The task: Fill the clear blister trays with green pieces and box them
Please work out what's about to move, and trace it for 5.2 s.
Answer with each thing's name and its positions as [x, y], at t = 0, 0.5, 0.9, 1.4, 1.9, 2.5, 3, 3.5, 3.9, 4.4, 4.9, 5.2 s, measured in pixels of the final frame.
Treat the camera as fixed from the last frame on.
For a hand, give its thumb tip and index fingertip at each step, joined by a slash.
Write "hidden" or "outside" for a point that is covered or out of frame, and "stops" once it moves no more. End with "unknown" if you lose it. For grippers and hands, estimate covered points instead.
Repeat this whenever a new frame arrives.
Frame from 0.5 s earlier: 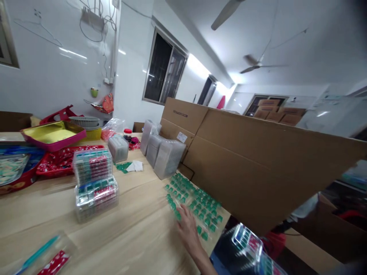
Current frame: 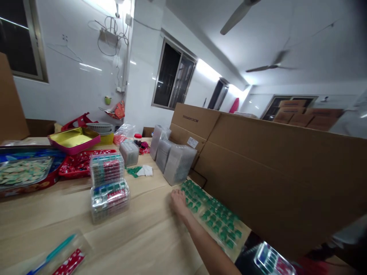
clear blister lid with green pieces: [179, 200] [141, 214] [51, 263] [57, 263] [55, 268] [55, 269] [56, 268] [49, 270] stops
empty clear blister lid: hidden hidden hidden hidden hidden hidden hidden outside outside [153, 156] [120, 198] [93, 207]
right hand: [169, 196]/[171, 193] [145, 228]/[139, 211] [78, 242]/[82, 226] [79, 252]/[85, 234] [78, 260]/[82, 241] [78, 259]/[82, 241] [78, 259]/[81, 241] outside/[39, 272] outside [153, 158]/[153, 156] [128, 194]/[129, 196] [99, 234]/[101, 238]

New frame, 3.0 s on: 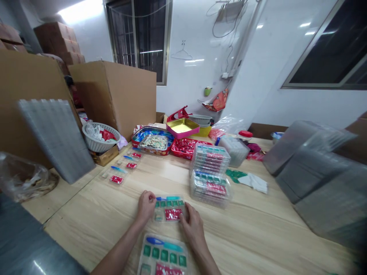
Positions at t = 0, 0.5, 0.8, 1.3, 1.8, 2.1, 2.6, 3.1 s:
empty clear blister lid: hidden [167, 204] [167, 211] [310, 170] [223, 194] [200, 186] [207, 180] [212, 182]
left hand: [153, 200]/[155, 200] [160, 203]/[159, 200] [160, 206]/[160, 207] unknown
right hand: [182, 213]/[183, 203] [171, 208]/[169, 202] [177, 214]/[177, 220] [309, 172]/[307, 170] [236, 196]/[233, 198] [204, 210]/[203, 215] [226, 184]/[225, 181] [212, 212]/[211, 203]

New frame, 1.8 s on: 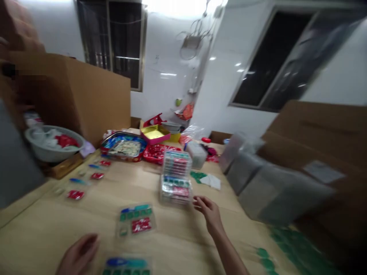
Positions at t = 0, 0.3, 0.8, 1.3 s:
empty clear blister lid: [185, 197] [164, 192] [171, 185] [175, 187]
left hand: [101, 237]/[99, 235] [113, 226]/[109, 220] [164, 183]/[162, 183] [128, 203]/[120, 198]
right hand: [194, 197]/[192, 199] [167, 217]/[167, 221] [186, 187]/[187, 184] [174, 217]/[174, 208]

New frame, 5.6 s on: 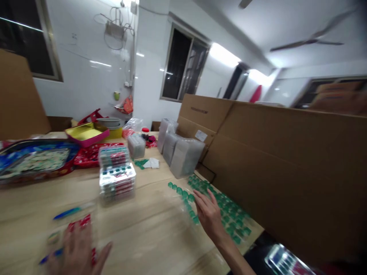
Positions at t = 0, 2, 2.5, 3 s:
blister tray with blue pen and red packet: [69, 254] [65, 264] stops
clear blister lid with green pieces: [181, 192] hidden [67, 216] [67, 216]
clear blister lid with green pieces: [191, 212] [189, 205] [186, 202] [172, 203]
right hand: [199, 201]/[191, 195] [191, 226]/[185, 206] [184, 207]/[188, 198] [169, 197]/[174, 185]

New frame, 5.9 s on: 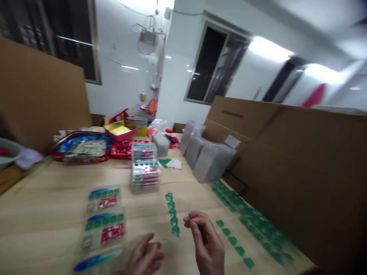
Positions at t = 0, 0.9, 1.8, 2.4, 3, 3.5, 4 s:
blister tray with blue pen and red packet: [99, 266] outside [108, 235] [103, 196] [143, 159] [150, 165] [149, 168]
blister tray with blue pen and red packet: [105, 231] [105, 231] [107, 239] [103, 199] [143, 162] [150, 168] [149, 171]
blister tray with blue pen and red packet: [103, 199] [103, 199] [103, 199] [104, 203] [143, 166] [149, 172] [148, 175]
clear blister lid with green pieces: [103, 196] [103, 196] [103, 196] [104, 200] [143, 164] hidden hidden
clear blister lid with green pieces: [105, 224] [105, 224] [108, 234] [103, 196] [143, 160] hidden hidden
clear blister lid with green pieces: [173, 215] outside [109, 229] [103, 192] [143, 155] [150, 162] [149, 165]
left hand: [152, 239]/[152, 235] outside [86, 232]/[87, 224] [89, 193]/[90, 189] [130, 156]/[127, 153] [143, 160]/[143, 163] [142, 163]/[144, 170]
right hand: [191, 223]/[188, 226] [123, 271]/[125, 267] [125, 223]/[125, 215] [117, 187]/[118, 184] [154, 156]/[155, 151] [159, 160]/[158, 160] [162, 163]/[152, 169]

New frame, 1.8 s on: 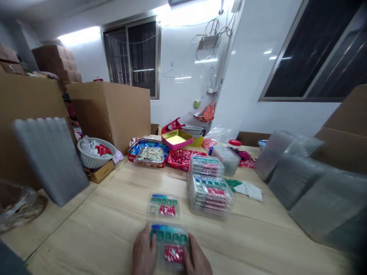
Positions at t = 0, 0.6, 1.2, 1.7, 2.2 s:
blister tray with blue pen and red packet: [169, 246] [164, 202] [211, 177] [216, 185] [215, 189]
blister tray with blue pen and red packet: [169, 251] [164, 205] [212, 181] [217, 189] [216, 193]
blister tray with blue pen and red packet: [163, 206] [164, 209] [208, 186] [213, 193] [212, 197]
clear blister lid with green pieces: [163, 202] [164, 206] [211, 182] hidden hidden
clear blister lid with green pieces: [169, 245] [164, 202] [211, 178] hidden hidden
clear blister lid with green pieces: [169, 240] [164, 198] [211, 173] [216, 181] [215, 185]
stack of filled blister packs: [210, 198] [210, 198] [210, 198] [215, 202] [215, 206]
left hand: [151, 231]/[151, 223] [153, 195]/[153, 191] [195, 171]/[190, 166] [208, 177]/[207, 180] [206, 180]/[208, 189]
right hand: [185, 243]/[184, 233] [176, 198]/[176, 194] [228, 178]/[227, 170] [231, 182]/[227, 181] [235, 187]/[219, 191]

